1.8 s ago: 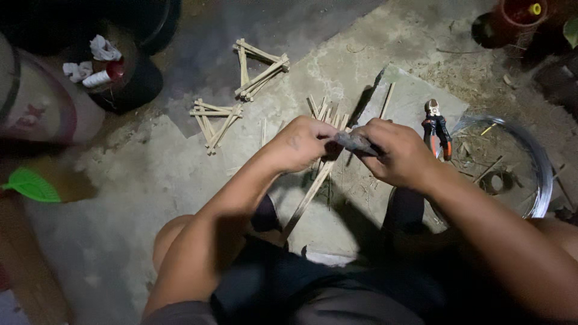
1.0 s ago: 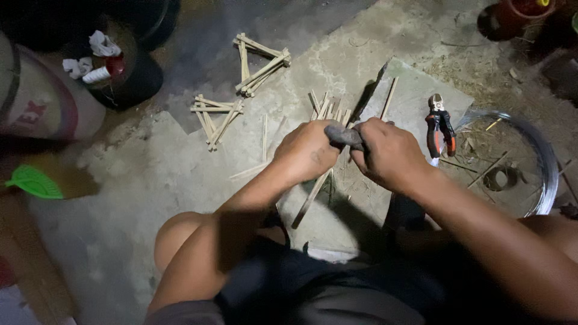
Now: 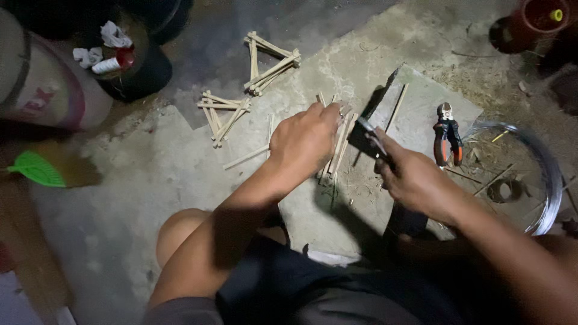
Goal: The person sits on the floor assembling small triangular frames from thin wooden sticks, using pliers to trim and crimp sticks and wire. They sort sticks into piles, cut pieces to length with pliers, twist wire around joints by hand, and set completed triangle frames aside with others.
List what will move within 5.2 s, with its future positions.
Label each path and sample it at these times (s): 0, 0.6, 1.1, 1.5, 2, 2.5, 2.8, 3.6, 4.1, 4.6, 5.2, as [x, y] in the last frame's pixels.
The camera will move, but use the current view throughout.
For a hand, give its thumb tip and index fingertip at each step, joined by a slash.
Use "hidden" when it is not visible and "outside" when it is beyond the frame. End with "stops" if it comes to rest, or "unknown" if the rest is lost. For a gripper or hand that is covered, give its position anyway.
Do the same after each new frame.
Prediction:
grey metal pliers: [376, 141] [365, 142] [366, 146] [368, 158] [368, 135] [360, 137] [358, 137] [356, 143] [361, 156] [358, 139] [358, 145]
wire-joined pair of wooden sticks: [266, 151] [270, 154] [266, 150] [263, 137] [315, 168] [309, 167] [305, 172] [264, 160] [305, 179] [310, 177] [262, 163]
left hand: [331, 130]/[336, 109] [329, 134]/[337, 113] [328, 133]/[336, 113] [336, 130]/[345, 113] [326, 124]/[328, 111] [327, 130]/[330, 113] [327, 131]/[327, 120] [324, 132]/[326, 121] [328, 132]/[333, 121] [327, 133]/[325, 130] [328, 132]/[329, 124]
right hand: [379, 168]/[379, 129] [376, 167]/[371, 128] [367, 167]/[374, 168] [375, 171]/[363, 184] [385, 167]/[380, 122] [385, 158]/[376, 119] [380, 156]/[372, 119] [364, 161]/[364, 151] [364, 174]/[356, 176] [384, 160]/[374, 121] [374, 166]/[368, 146]

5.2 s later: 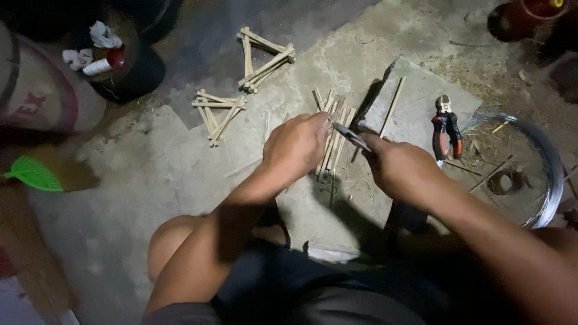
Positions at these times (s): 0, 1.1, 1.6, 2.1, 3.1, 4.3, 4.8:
grey metal pliers: [356, 140] [355, 136] [354, 136] [361, 144] [346, 135] [355, 139] [412, 120]
wire-joined pair of wooden sticks: [259, 162] [305, 179] [300, 182] [255, 143] [308, 175] [259, 157] [319, 170]
right hand: [372, 161]/[366, 141] [387, 152]/[367, 116] [385, 154]/[367, 120] [365, 160]/[365, 167] [385, 150]/[367, 116] [383, 165]/[370, 139] [399, 135]/[416, 136]

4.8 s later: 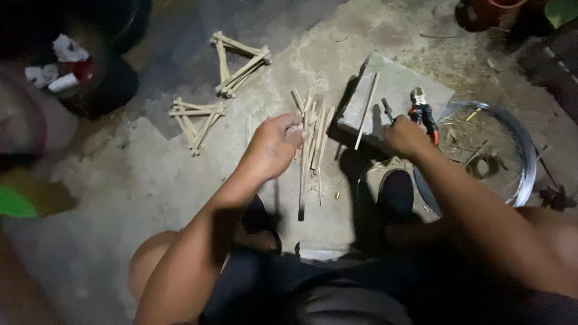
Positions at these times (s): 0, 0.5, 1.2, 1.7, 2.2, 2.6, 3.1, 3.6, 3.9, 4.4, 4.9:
grey metal pliers: [390, 116] [381, 127] stops
orange and black wire cutters: [422, 113] [421, 115] [374, 99] [338, 150] [336, 147] [336, 150] [332, 158] [340, 151] [341, 145] [344, 144] [342, 149]
wire-joined pair of wooden sticks: [304, 172] [320, 180] [320, 175] [320, 179] [319, 180] [317, 183] [307, 188] [310, 188] [310, 191] stops
left hand: [305, 133]/[304, 121] [315, 144]/[314, 133] [318, 132]/[317, 129] [318, 139]/[321, 140] [317, 140]/[319, 138] [315, 143]/[317, 146] [307, 150]/[310, 148] [306, 150]/[308, 155] [309, 154]/[309, 161] stops
right hand: [381, 129]/[397, 128] [410, 130]/[434, 121] [365, 121]/[363, 129] [353, 166]/[354, 125] [349, 167]/[352, 133] [350, 173]/[355, 153] [342, 177]/[343, 160] [350, 168]/[355, 135] [349, 168]/[354, 133] [353, 168]/[358, 128] [355, 175]/[355, 130]

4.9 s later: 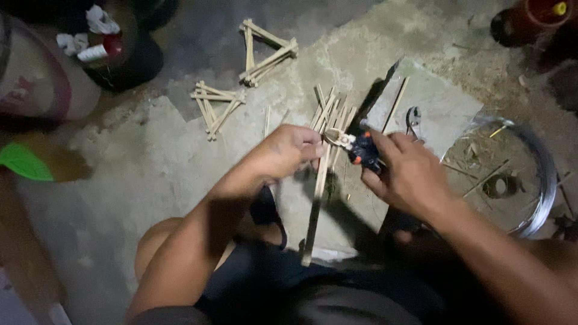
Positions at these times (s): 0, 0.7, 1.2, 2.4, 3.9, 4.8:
orange and black wire cutters: [361, 149] [414, 99] [433, 126] [446, 140] stops
wire-joined pair of wooden sticks: [319, 190] [325, 156] [305, 117] [330, 185] [305, 152] [299, 166]
single thin wooden stick: [396, 106] [396, 106] [396, 106] [396, 106] [334, 96] [304, 114]
left hand: [325, 149]/[321, 159] [321, 124]/[325, 117] [277, 94]/[289, 104] [336, 176]/[347, 171] [300, 103]/[309, 102] [275, 82]/[267, 67]
right hand: [369, 178]/[375, 133] [406, 120]/[422, 99] [420, 127]/[438, 124] [371, 128]/[370, 105] [378, 130]/[376, 133] [362, 149]/[358, 129]

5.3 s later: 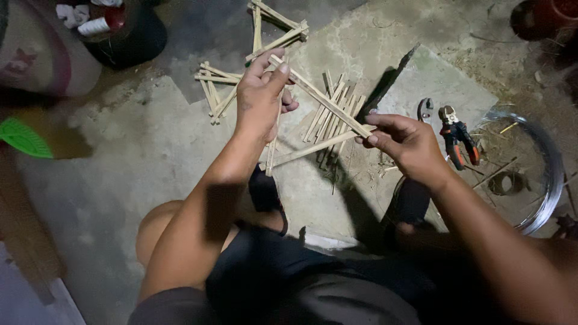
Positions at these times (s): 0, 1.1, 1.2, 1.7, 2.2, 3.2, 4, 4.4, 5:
single thin wooden stick: [321, 97] [323, 96] [323, 97] [324, 100] [326, 101] [325, 101] [322, 99] [324, 99] [328, 109]
left hand: [284, 66]/[282, 52] [286, 64]/[287, 63] [286, 66]/[289, 68] [289, 68]/[292, 64] [296, 73]/[291, 54] [291, 69]/[290, 52] [289, 71]/[291, 70] [290, 70]/[292, 76] [303, 72]/[301, 82]
right hand: [373, 138]/[368, 119] [375, 137]/[369, 124] [376, 137]/[369, 125] [372, 142]/[367, 130] [372, 144]/[367, 134] [372, 144]/[366, 133] [373, 141]/[370, 125] [375, 141]/[372, 127] [370, 138]/[368, 122]

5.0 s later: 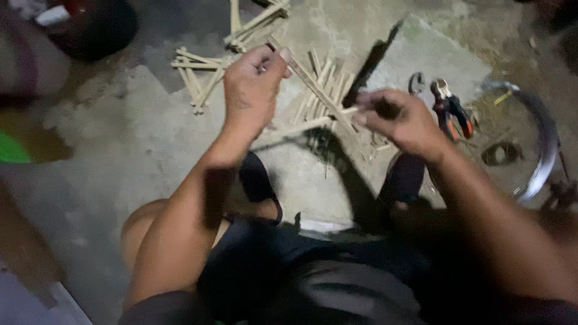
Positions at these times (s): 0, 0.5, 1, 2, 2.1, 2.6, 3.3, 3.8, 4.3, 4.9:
wire-joined pair of wooden sticks: [291, 130] [287, 94] [279, 150] [281, 149] [282, 149] [278, 151] [281, 157] [300, 143] [293, 160] [292, 167]
single thin wooden stick: [316, 90] [313, 111] [319, 126] [325, 127] [325, 126] [317, 129] [327, 141] [350, 129] [343, 143] [342, 155]
short piece of wire: hidden hidden hidden hidden hidden hidden [418, 76] [393, 69] [350, 89] [346, 99]
left hand: [286, 52]/[285, 63] [305, 91]/[306, 76] [309, 89]/[306, 96] [310, 82]/[304, 96] [310, 83]/[303, 96] [307, 90]/[299, 100] [317, 101]/[317, 103] [341, 82]/[336, 92] [341, 96]/[329, 110] [342, 106]/[332, 118]
right hand: [361, 118]/[359, 101] [421, 230]/[434, 220] [453, 238]/[428, 225] [452, 182]/[457, 186] [460, 193]/[462, 188] [405, 218]/[402, 211] [424, 87]/[420, 101] [412, 66]/[399, 71] [358, 92]/[356, 94] [354, 98]/[354, 96]

